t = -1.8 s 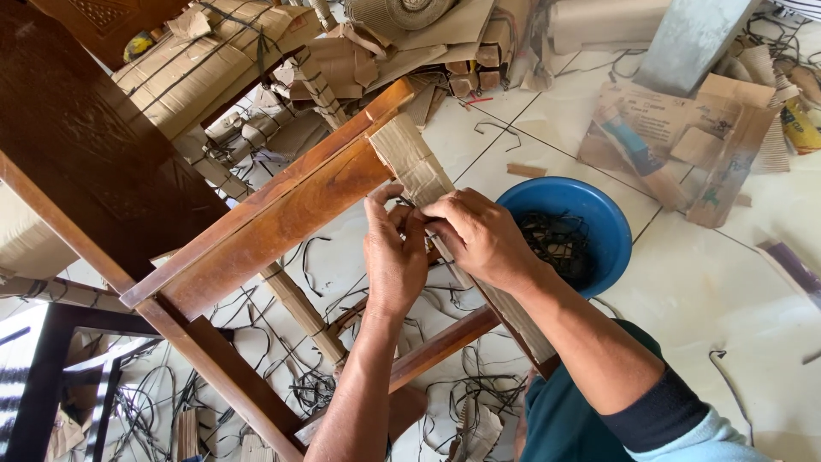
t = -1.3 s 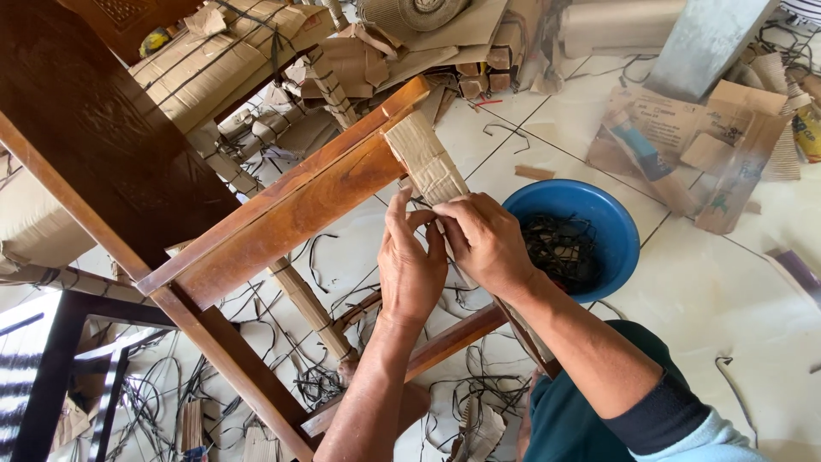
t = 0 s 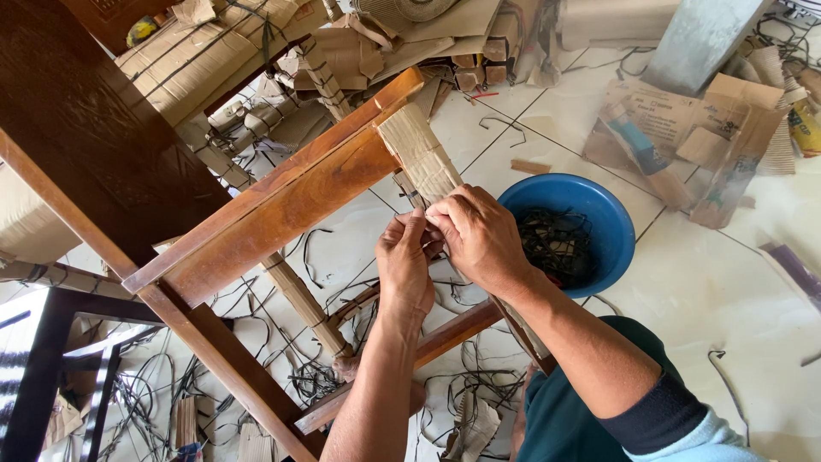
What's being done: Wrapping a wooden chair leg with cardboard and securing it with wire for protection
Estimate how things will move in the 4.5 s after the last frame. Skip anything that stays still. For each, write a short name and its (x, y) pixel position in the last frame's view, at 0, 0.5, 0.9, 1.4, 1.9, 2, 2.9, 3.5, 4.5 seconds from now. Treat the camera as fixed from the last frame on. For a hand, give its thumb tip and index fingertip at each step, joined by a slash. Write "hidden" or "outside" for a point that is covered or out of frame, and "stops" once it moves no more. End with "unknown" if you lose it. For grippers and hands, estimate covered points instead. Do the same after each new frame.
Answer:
black tie strip: (425, 218) (425, 225) (422, 210) (423, 207) (437, 208) stops
left hand: (419, 208)/(426, 220) (418, 212)/(424, 211) (420, 206)/(429, 212) (411, 207)/(404, 210) (415, 214)/(404, 211) (420, 217)/(409, 209) (422, 211)/(427, 211) (431, 216)/(404, 189) (422, 218)/(427, 220)
right hand: (429, 212)/(436, 216) (430, 212)/(438, 215) (431, 211)/(437, 214) (433, 211)/(442, 215) (458, 195)/(465, 199) (458, 196)/(464, 199) (456, 199)/(462, 205) stops

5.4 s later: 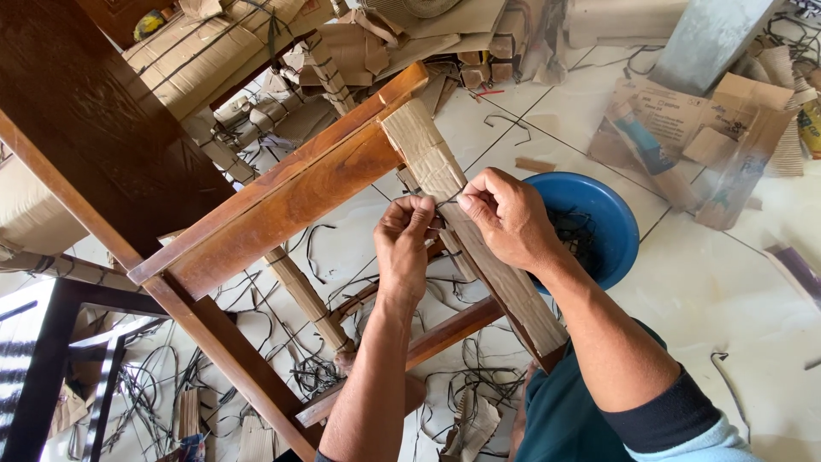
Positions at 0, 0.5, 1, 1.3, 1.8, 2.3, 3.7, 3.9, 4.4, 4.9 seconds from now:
left hand: (428, 199)/(429, 211) (409, 201)/(426, 215) (433, 210)/(442, 223) (436, 212)/(450, 230) (437, 213)/(449, 229) (442, 219)/(455, 236) (496, 248)/(490, 263) (495, 249)/(487, 267) (491, 248)/(480, 262) (504, 269)/(489, 261)
right hand: (464, 199)/(467, 203) (463, 195)/(466, 201) (455, 198)/(461, 201) (450, 198)/(459, 203) (445, 195)/(451, 210) (457, 187)/(461, 204) (499, 251)/(500, 258) (503, 251)/(506, 257) (472, 299)/(505, 271) (463, 309)/(489, 273)

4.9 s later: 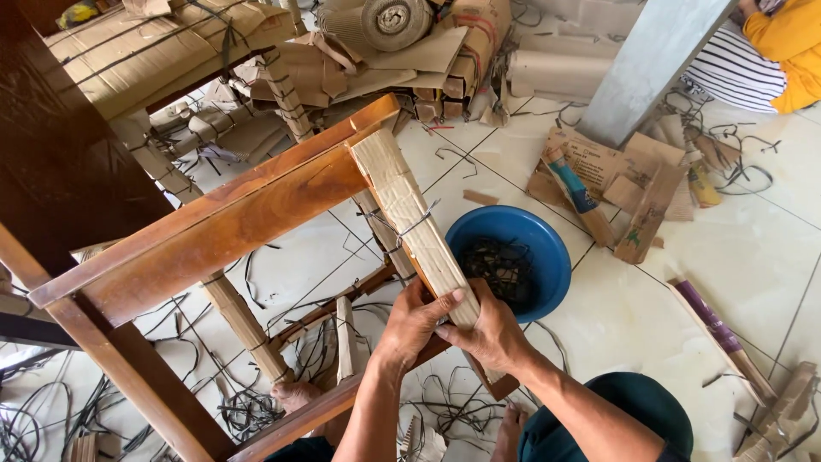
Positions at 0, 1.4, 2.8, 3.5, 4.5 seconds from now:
black tie strip: hidden hidden hidden (519, 287) (529, 240)
left hand: (473, 292)/(456, 283) (474, 292)/(449, 289) (490, 298)/(461, 293) (466, 299)/(447, 290) (480, 301)/(454, 293)
right hand: (430, 331)/(454, 296) (466, 322)/(474, 332) (487, 313)/(472, 330) (534, 289)/(523, 298) (539, 234)/(534, 222)

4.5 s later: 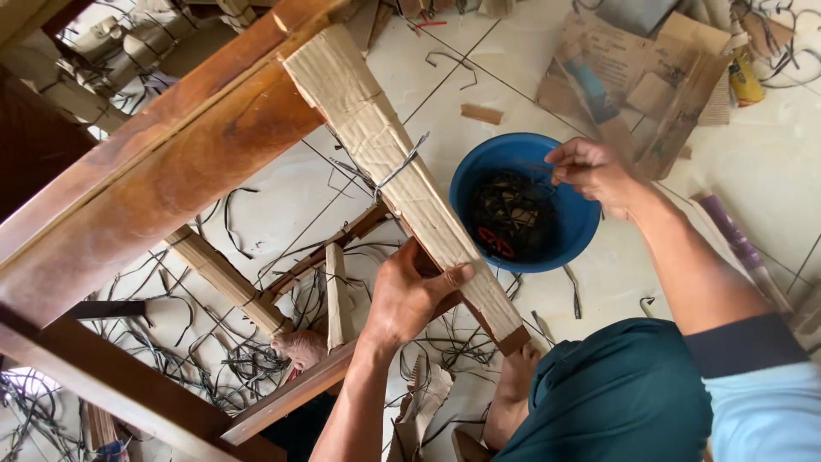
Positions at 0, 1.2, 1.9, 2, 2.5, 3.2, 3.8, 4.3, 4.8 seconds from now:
black tie strip: (544, 177) (447, 240) (455, 273) (456, 274) (469, 264) (458, 266) (443, 262) (454, 276) (455, 277)
left hand: (483, 271)/(452, 257) (411, 263)/(418, 278) (468, 288)/(473, 298) (459, 287)/(467, 284) (463, 269)/(462, 271) (470, 281)/(468, 287) (436, 259)/(448, 272) (435, 274)/(426, 253) (463, 286)/(457, 285)
right hand: (556, 169)/(550, 155) (496, 224)/(472, 211) (460, 278)/(459, 296) (466, 270)/(460, 287) (490, 249)/(480, 256) (478, 261)/(457, 245) (466, 275)/(457, 274) (469, 270)/(475, 283) (466, 275)/(483, 292)

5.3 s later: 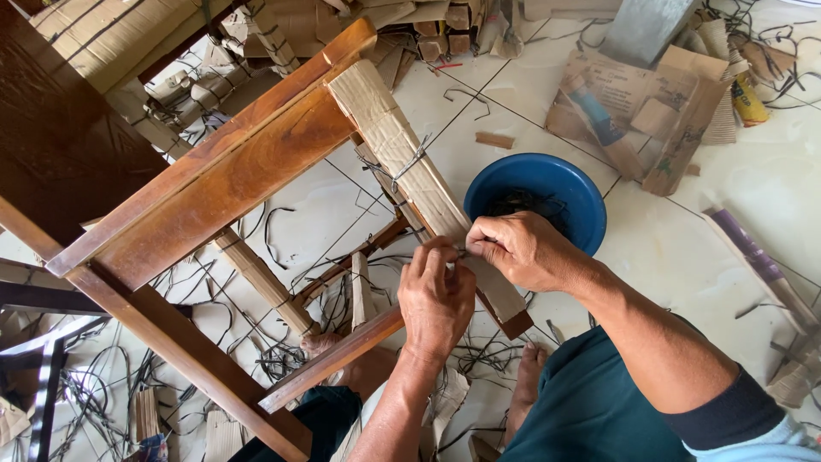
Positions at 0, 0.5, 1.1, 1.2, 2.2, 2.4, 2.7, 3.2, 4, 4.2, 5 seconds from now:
black tie strip: (459, 253) (457, 247) (451, 256) (450, 257) (463, 250) (463, 250) (461, 250) (457, 243) (453, 247) (454, 247) (483, 213)
left hand: (461, 263)/(459, 261) (449, 250)/(449, 250) (441, 247)/(448, 252) (438, 241)/(447, 249) (467, 256)/(460, 262) (462, 260)/(458, 269) (457, 263)/(453, 277) (436, 264)/(441, 278) (422, 247)/(442, 262) (426, 245)/(444, 266) (495, 214)/(490, 230)
right hand: (471, 244)/(481, 257) (462, 246)/(471, 248) (463, 250)/(468, 255) (463, 247)/(466, 255) (468, 245)/(484, 259) (468, 243)/(480, 252) (474, 228)/(482, 235) (477, 215)/(482, 231) (483, 200)/(485, 230) (477, 208)/(482, 238) (494, 187)/(493, 214)

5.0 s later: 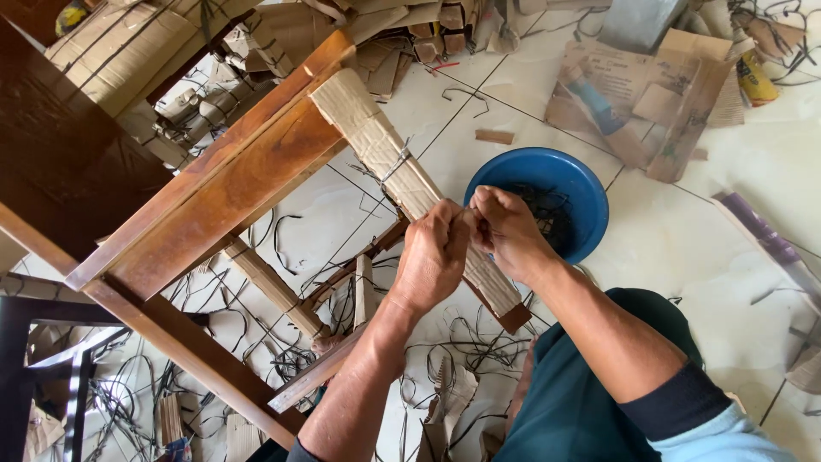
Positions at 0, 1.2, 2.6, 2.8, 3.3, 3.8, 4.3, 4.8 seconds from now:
black tie strip: (466, 214) (475, 200) (478, 213) (469, 207) (463, 214) (467, 212) (462, 221) (459, 231)
left hand: (473, 214)/(471, 231) (463, 223)/(465, 200) (472, 229)/(472, 226) (466, 225)/(466, 225) (454, 216)/(459, 222) (456, 217)/(461, 220) (450, 224)/(445, 209) (443, 230)/(444, 244)
right hand: (479, 188)/(479, 215) (480, 192)/(475, 215) (486, 187)/(478, 201) (479, 207)/(467, 195) (468, 230)/(468, 223) (475, 215)/(468, 201) (473, 207)/(471, 218) (479, 205)/(485, 230)

